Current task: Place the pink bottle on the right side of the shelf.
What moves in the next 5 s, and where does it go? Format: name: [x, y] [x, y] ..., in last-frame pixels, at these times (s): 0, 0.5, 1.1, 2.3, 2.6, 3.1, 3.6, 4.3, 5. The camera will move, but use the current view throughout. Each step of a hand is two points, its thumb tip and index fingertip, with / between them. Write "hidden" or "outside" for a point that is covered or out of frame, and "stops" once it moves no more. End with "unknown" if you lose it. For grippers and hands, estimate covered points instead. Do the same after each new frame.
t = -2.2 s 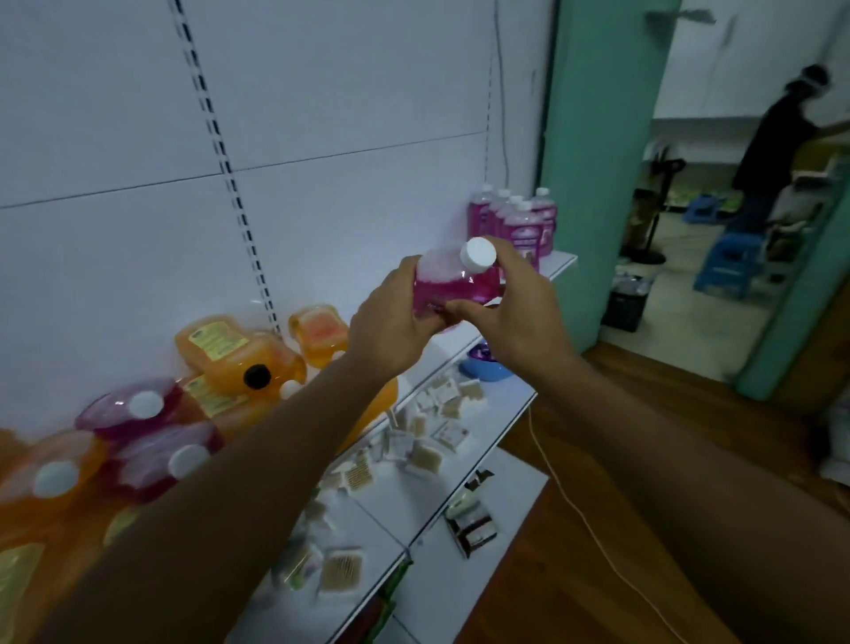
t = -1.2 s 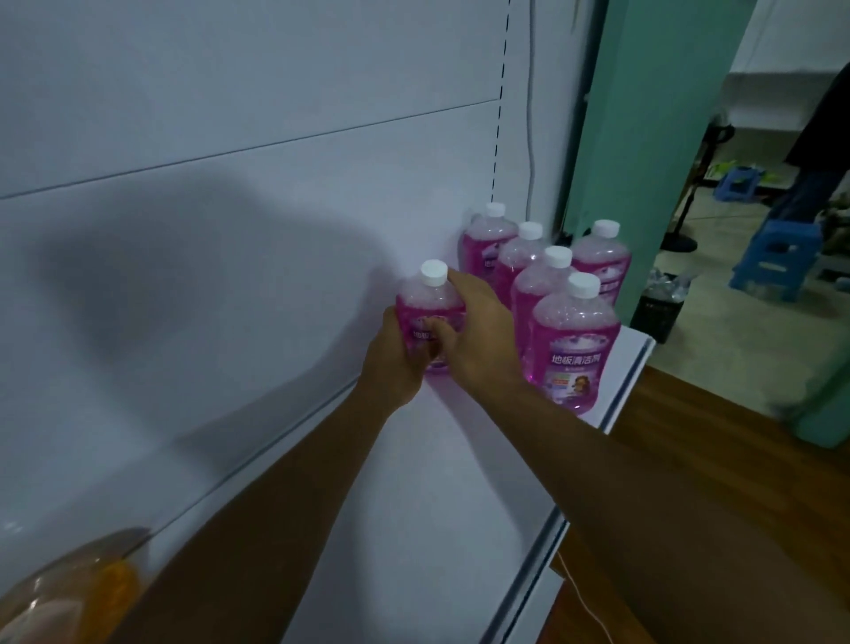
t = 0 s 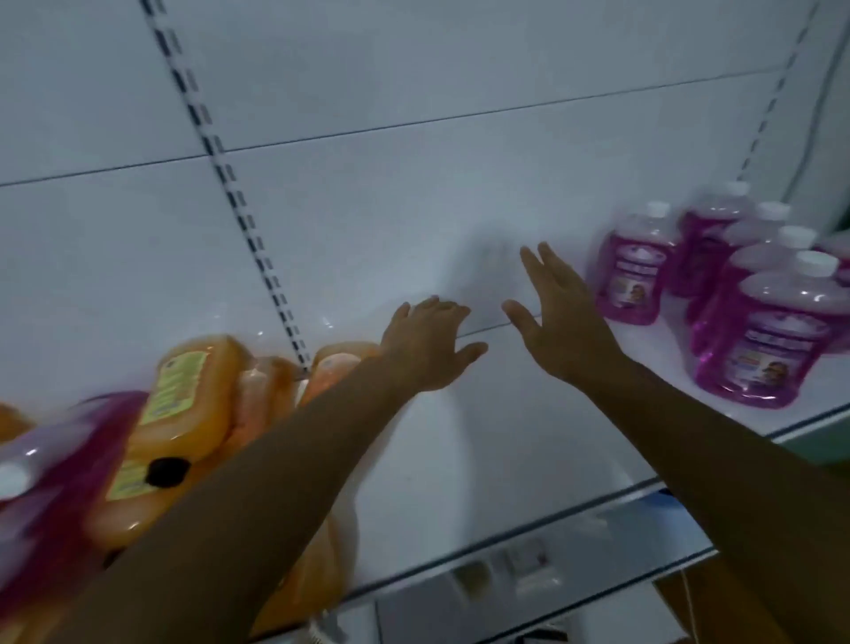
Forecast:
pink bottle with white cap: hidden outside outside outside outside [544, 348] [630, 316] [638, 297] [633, 276]
left hand: [486, 337]/[468, 299] outside outside outside [6, 409]/outside [539, 412]/[521, 351] [623, 348]/[613, 311] [613, 331]/[597, 290] [273, 424]/[250, 353]
right hand: [505, 299]/[527, 243] [54, 388]/[92, 312] outside outside outside [529, 348]/[576, 270] [622, 300]/[652, 248] [629, 261]/[680, 202] [294, 386]/[327, 299]

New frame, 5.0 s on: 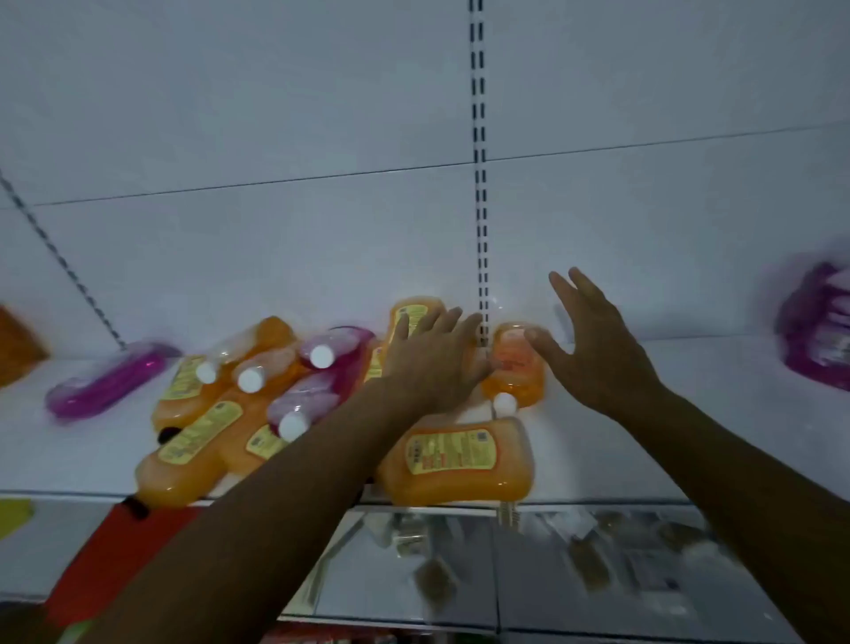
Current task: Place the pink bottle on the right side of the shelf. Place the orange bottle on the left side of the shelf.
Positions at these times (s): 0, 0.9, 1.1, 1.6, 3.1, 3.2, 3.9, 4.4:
pink bottle with white cap: [339, 349] [315, 345] [307, 337] [335, 277] outside outside outside hidden
left hand: [495, 354]/[480, 304] [301, 356]/[308, 324] [300, 356]/[304, 313] [342, 309]/[338, 278] [839, 372]/[832, 348] [832, 372]/[827, 348] [556, 357]/[540, 323] [435, 365]/[405, 315]
right hand: [524, 326]/[552, 270] [327, 365]/[316, 329] [312, 347]/[314, 319] [348, 289]/[342, 245] outside [848, 333]/outside [573, 372]/[591, 313] [434, 386]/[441, 321]

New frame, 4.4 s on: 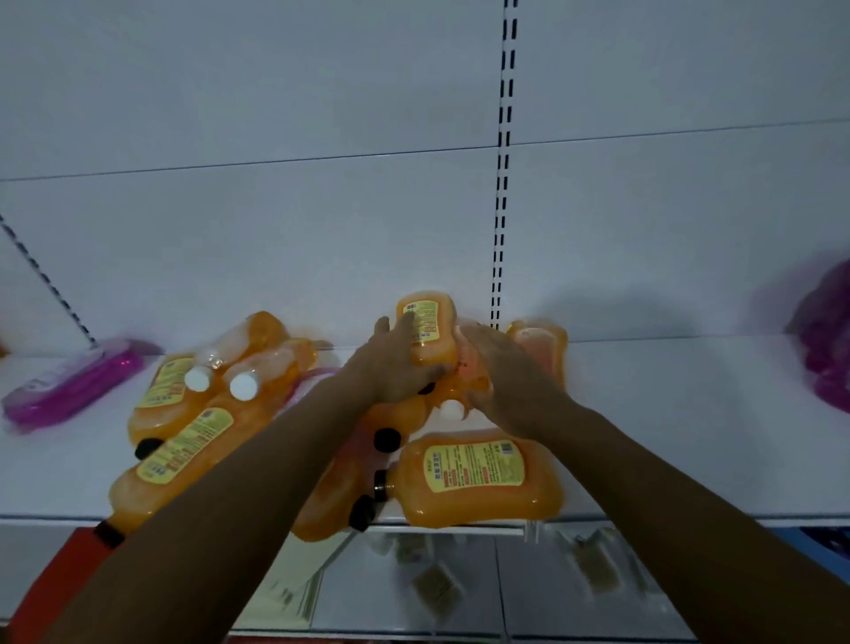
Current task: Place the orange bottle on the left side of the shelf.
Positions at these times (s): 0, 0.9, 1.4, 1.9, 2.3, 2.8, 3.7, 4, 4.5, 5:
orange bottle with black cap: [428, 335] [321, 287] outside outside outside outside outside outside outside hidden
left hand: [455, 368]/[419, 313] [294, 329]/[277, 255] outside outside outside outside outside outside outside [47, 434]/[63, 368]
right hand: [454, 391]/[461, 321] [301, 314]/[313, 272] outside outside outside outside outside outside outside [44, 423]/[63, 363]

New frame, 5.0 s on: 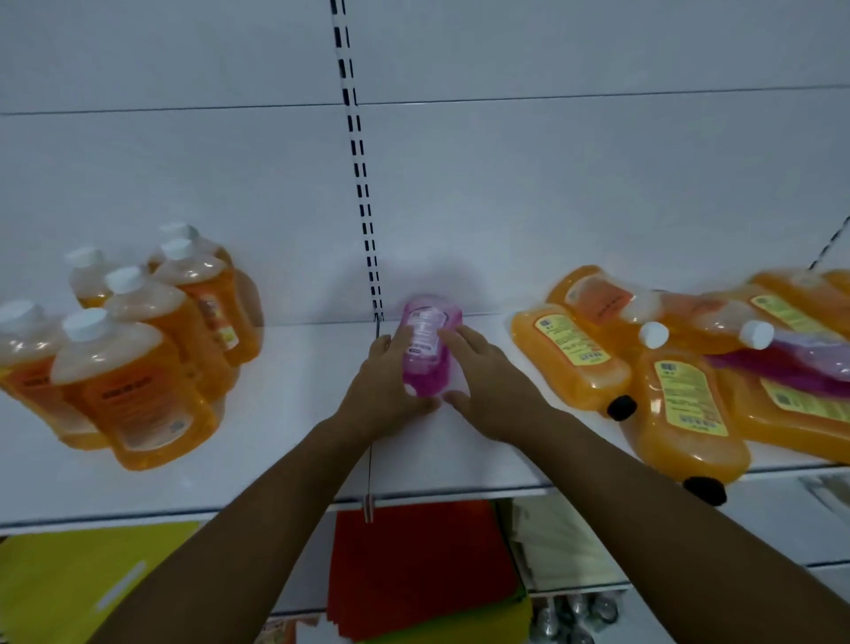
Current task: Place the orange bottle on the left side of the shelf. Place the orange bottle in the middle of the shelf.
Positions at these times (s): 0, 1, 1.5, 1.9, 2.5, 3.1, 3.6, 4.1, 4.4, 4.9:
pink bottle with white cap: [428, 345] [814, 260] outside outside outside outside outside outside outside hidden
orange bottle with white cap: hidden outside outside outside outside outside outside outside outside [847, 271]
left hand: [443, 402]/[415, 331] outside/[843, 224] outside outside outside outside outside outside outside outside/[823, 237]
right hand: [441, 391]/[442, 324] outside outside outside outside outside outside outside outside outside

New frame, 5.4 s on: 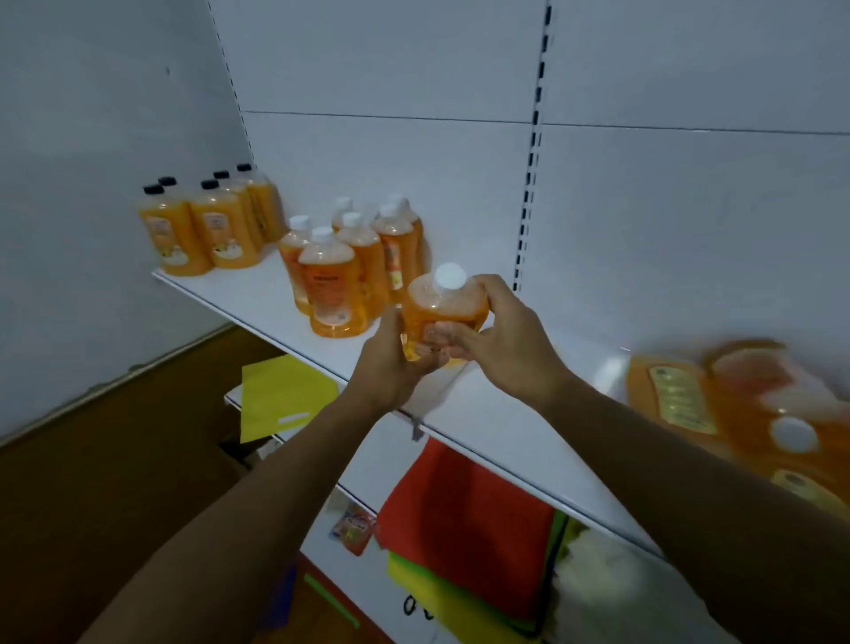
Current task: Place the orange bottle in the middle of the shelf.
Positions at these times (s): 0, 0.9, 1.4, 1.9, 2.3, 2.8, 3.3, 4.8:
orange bottle with white cap: [445, 312] [445, 265] stops
orange bottle with white cap: [770, 385] [770, 385] [770, 385] [747, 373] [740, 372] [737, 322] [523, 280] [400, 285]
left hand: [449, 352]/[423, 307] [439, 293]/[433, 279] [533, 349]/[532, 309] [682, 374]/[683, 342] [696, 390]/[692, 354] [733, 358]/[702, 312] [518, 304]/[500, 287] [572, 384]/[592, 332]
right hand: [436, 322]/[459, 281] [437, 256]/[458, 245] [550, 315]/[570, 287] [737, 414]/[735, 353] [731, 412]/[725, 357] [783, 263]/[783, 256] [522, 266]/[546, 227] [631, 360]/[626, 329]

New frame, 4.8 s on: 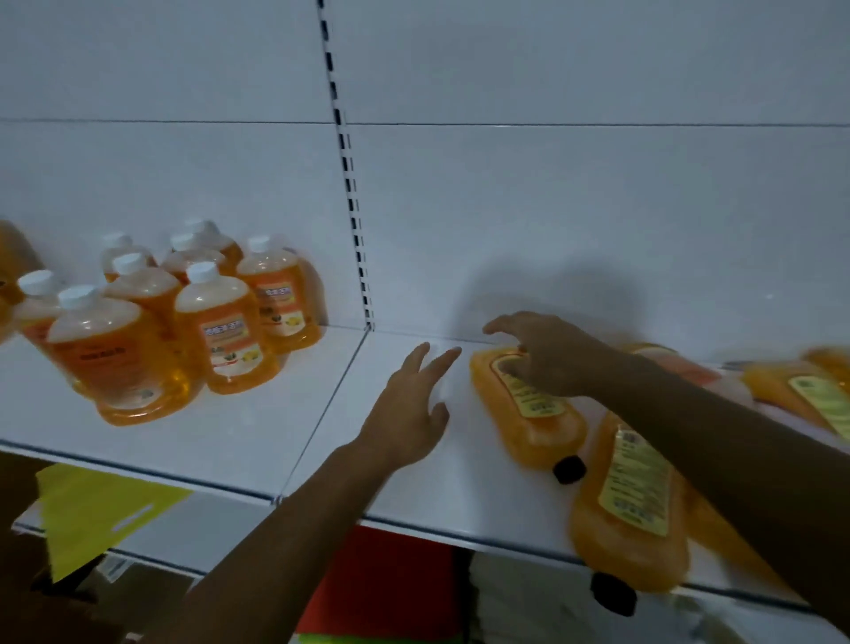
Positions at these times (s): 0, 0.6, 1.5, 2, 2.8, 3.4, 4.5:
orange bottle with black cap: [529, 406] [496, 396] outside outside outside outside hidden
left hand: [447, 398]/[453, 340] [475, 416]/[477, 347] outside outside outside [79, 515]/[104, 476] [634, 401]/[636, 363]
right hand: [494, 361]/[483, 328] [512, 350]/[494, 354] outside outside outside outside/[28, 386] [700, 437]/[708, 353]

